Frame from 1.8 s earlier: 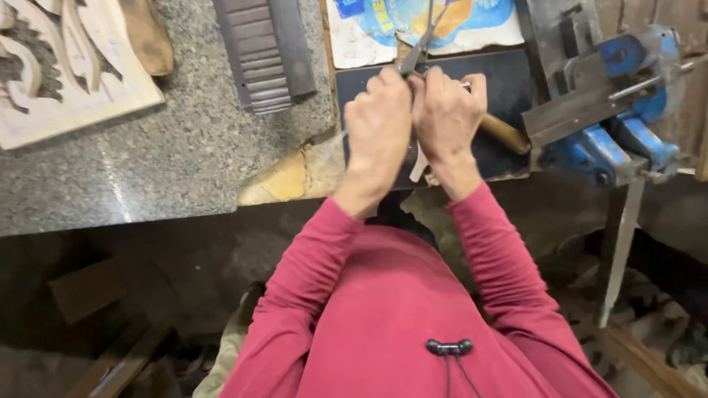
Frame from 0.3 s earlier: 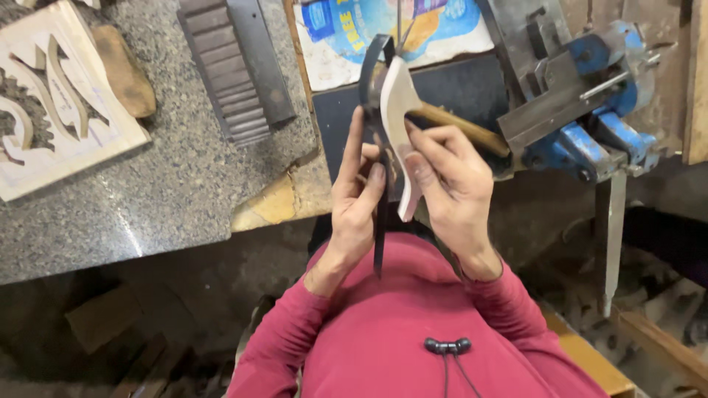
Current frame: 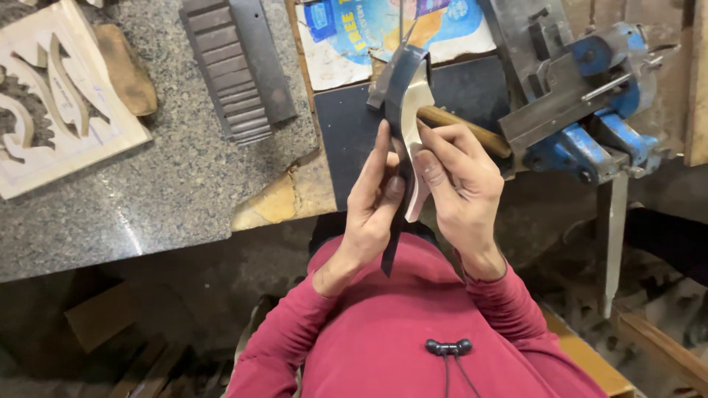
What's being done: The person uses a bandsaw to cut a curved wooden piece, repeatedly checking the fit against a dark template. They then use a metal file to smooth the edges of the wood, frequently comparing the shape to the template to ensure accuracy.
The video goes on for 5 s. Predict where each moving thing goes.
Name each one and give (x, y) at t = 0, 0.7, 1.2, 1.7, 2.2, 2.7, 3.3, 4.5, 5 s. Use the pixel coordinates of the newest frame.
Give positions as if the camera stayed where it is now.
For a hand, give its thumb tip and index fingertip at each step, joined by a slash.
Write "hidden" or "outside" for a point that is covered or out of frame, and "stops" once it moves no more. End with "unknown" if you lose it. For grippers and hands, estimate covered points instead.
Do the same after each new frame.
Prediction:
curved pale wooden piece: (412, 138) (425, 127) (430, 129) (417, 153) (416, 163) (428, 165) (427, 149) (425, 132) (411, 135)
bent dark metal strip: (398, 155) (415, 153) (426, 158) (411, 172) (409, 180) (420, 185) (433, 191) (430, 166) (389, 132)
left hand: (400, 178)/(384, 123) (406, 124)/(388, 68) (420, 132)/(432, 46) (408, 112)/(414, 54) (396, 125)/(402, 80) (413, 135)/(418, 84) (401, 142)/(382, 65) (432, 184)/(432, 138) (395, 141)/(389, 95)
right hand: (420, 152)/(420, 125) (427, 147)/(431, 115) (436, 153)/(439, 126) (433, 171)/(428, 146) (434, 182)/(432, 159) (448, 186)/(444, 165) (445, 163)/(439, 135) (449, 144)/(441, 119) (422, 142)/(416, 127)

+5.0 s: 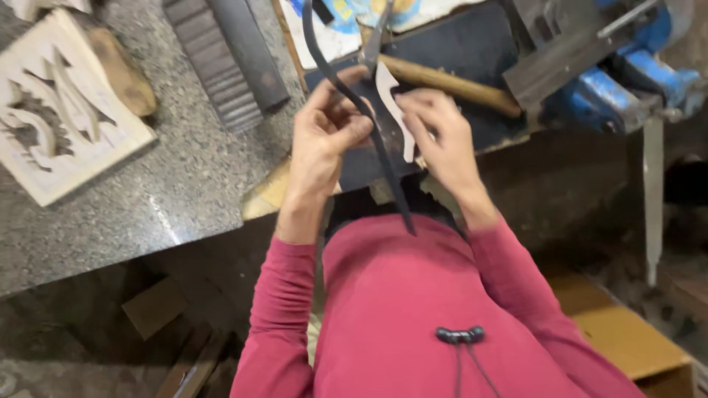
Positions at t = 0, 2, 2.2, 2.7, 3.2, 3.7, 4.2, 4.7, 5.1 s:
curved pale wooden piece: (395, 111) (419, 109) (419, 109) (419, 109) (419, 109) (419, 109) (419, 109) (419, 109) (400, 110)
bent dark metal strip: (365, 113) hidden hidden hidden hidden hidden outside (434, 108) (336, 150)
long steel lever of the blue bender: (653, 197) (602, 207) (599, 198) (606, 199) (613, 209) (616, 210) (688, 192) (663, 195) (663, 195)
left hand: (372, 121)/(360, 72) outside outside outside outside outside (629, 25)/(625, 2) (406, 108)/(391, 52) (291, 128)/(247, 81)
right hand: (405, 118)/(398, 102) (626, 251)/(639, 255) (627, 253)/(642, 255) (639, 252)/(653, 256) (642, 255)/(654, 256) (633, 254)/(646, 254) (684, 181)/(689, 171) (474, 153)/(457, 155) (394, 136)/(405, 116)

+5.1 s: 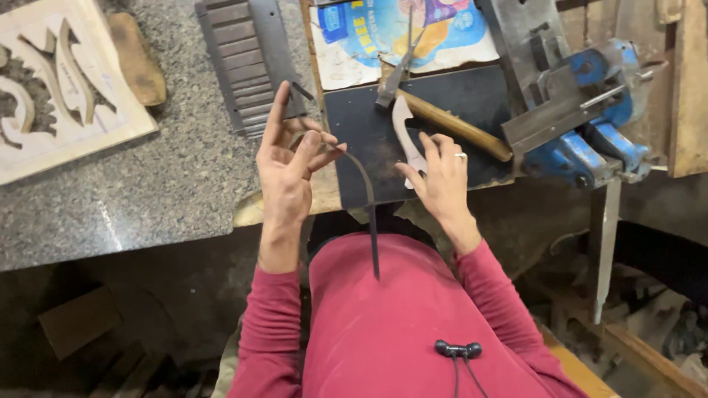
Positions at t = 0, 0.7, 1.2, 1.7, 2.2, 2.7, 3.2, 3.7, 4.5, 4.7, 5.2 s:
curved pale wooden piece: (407, 142) (393, 176) (391, 166) (396, 158) (399, 142) (398, 141) (403, 123) stops
bent dark metal strip: (356, 161) (391, 199) (406, 218) (410, 200) (406, 192) (351, 142) (383, 116) (547, 151) (619, 208) (612, 214) (616, 205)
wooden-handled hammer: (437, 115) (437, 115) (437, 115) (437, 115) (437, 115) (437, 115) (447, 106) (581, 243) (610, 262) (618, 274) (604, 254)
left hand: (321, 134)/(287, 85) (366, 169)/(337, 96) (374, 167)/(347, 98) (393, 166)/(354, 89) (406, 180)/(364, 100) (362, 154)/(364, 132) (378, 154)/(380, 133) (511, 193)/(515, 179) (593, 223)/(591, 215) (591, 222)/(588, 213) (592, 224)/(596, 214)
right hand: (402, 162)/(414, 146) (411, 207)/(404, 171) (413, 188)/(401, 161) (419, 177)/(406, 150) (421, 164)/(408, 136) (411, 149)/(402, 133) (444, 122)/(457, 95) (574, 251)/(571, 236) (599, 273)/(646, 266) (609, 269)/(653, 265) (594, 269)/(639, 262)

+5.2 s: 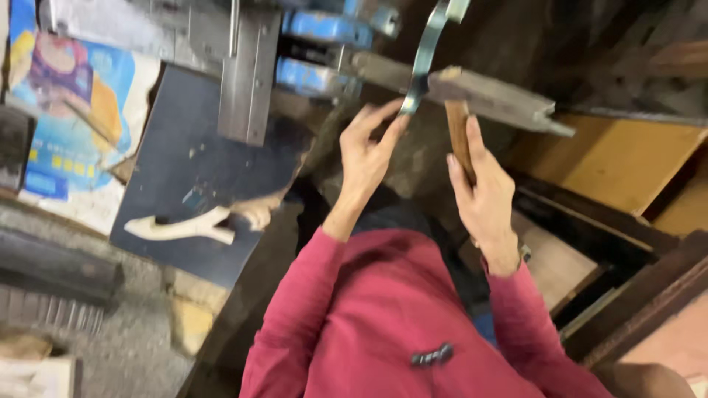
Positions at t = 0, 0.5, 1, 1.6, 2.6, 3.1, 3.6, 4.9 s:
curved pale wooden piece: (180, 230) (180, 230) (180, 230) (180, 230) (180, 230) (205, 253) (202, 257) (181, 271)
bent dark metal strip: (418, 77) (422, 83) (408, 75) (419, 97) (167, 304) (199, 267) (196, 280) (179, 304)
wooden-handled hammer: (459, 130) (450, 114) (444, 120) (462, 137) (207, 251) (216, 241) stops
left hand: (413, 125)/(410, 107) (410, 125)/(406, 108) (402, 117)/(397, 103) (409, 129)/(406, 111) (191, 310)/(179, 306) (231, 285)/(205, 273) (150, 269)/(127, 259) (123, 299)/(97, 279)
right hand: (455, 166)/(481, 128) (446, 157)/(469, 118) (444, 170)/(465, 133) (447, 155)/(471, 116) (234, 259)/(206, 238) (207, 271)/(195, 263) (210, 278)/(193, 267) (201, 285)/(164, 287)

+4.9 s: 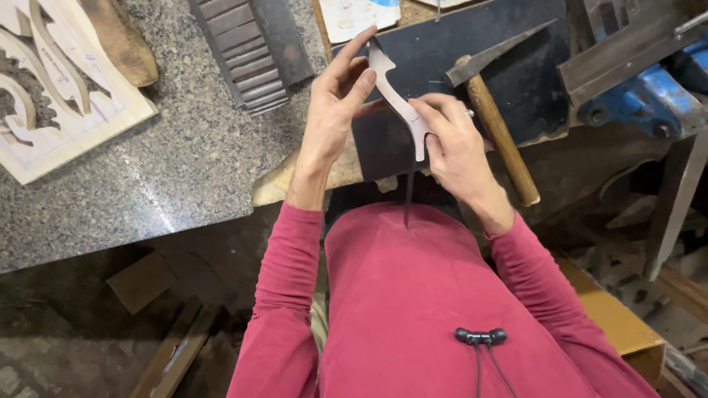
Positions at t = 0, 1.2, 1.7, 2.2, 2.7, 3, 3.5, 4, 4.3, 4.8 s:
curved pale wooden piece: (400, 106) (426, 131) (438, 130) (448, 122) (441, 128) (440, 127) (430, 92) (440, 94) stops
bent dark metal strip: (406, 133) (440, 172) (450, 170) (454, 162) (446, 161) (440, 163) (390, 114) (415, 138) (443, 167) (447, 178)
left hand: (372, 74)/(367, 29) (404, 105)/(396, 48) (413, 111)/(407, 43) (424, 101)/(408, 22) (422, 130)/(395, 36) (419, 124)/(393, 32) (364, 98)/(310, 38) (365, 143)/(340, 102) (427, 171)/(397, 169) (434, 164)/(419, 168)
right hand: (432, 136)/(412, 103) (468, 175)/(441, 132) (479, 178)/(452, 127) (479, 166)/(454, 114) (474, 171)/(445, 122) (467, 166)/(440, 116) (450, 116)/(431, 80) (426, 156)/(432, 136) (437, 178)/(440, 163) (460, 142)/(452, 165)

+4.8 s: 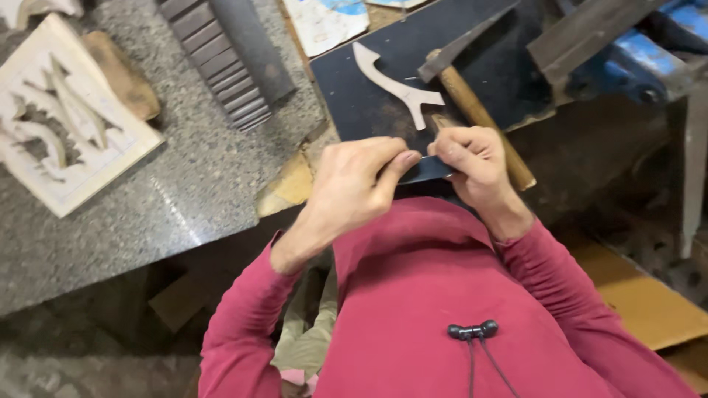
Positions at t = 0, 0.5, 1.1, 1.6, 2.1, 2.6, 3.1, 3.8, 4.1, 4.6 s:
curved pale wooden piece: (393, 86) (393, 86) (367, 94) (326, 131) (335, 127) (345, 109) (353, 126) (355, 129) (385, 134) (380, 125)
bent dark metal strip: (429, 169) (388, 126) (333, 138) (387, 150) (390, 159) (389, 141) (384, 156) (379, 155) (396, 141) (398, 141)
left hand: (411, 155)/(399, 160) (310, 104)/(308, 63) (291, 123)/(256, 85) (342, 120)/(299, 68) (371, 131)/(303, 67) (384, 119)/(325, 57) (382, 141)/(382, 102) (387, 152)/(393, 118) (377, 143)/(396, 110) (377, 141)/(388, 97)
right hand: (441, 133)/(437, 157) (424, 129)/(409, 124) (389, 97)/(396, 81) (382, 128)/(360, 107) (395, 123)/(366, 103) (398, 114)/(374, 87) (392, 138)/(374, 112) (402, 142)/(407, 116) (430, 142)/(431, 98) (427, 130)/(403, 116)

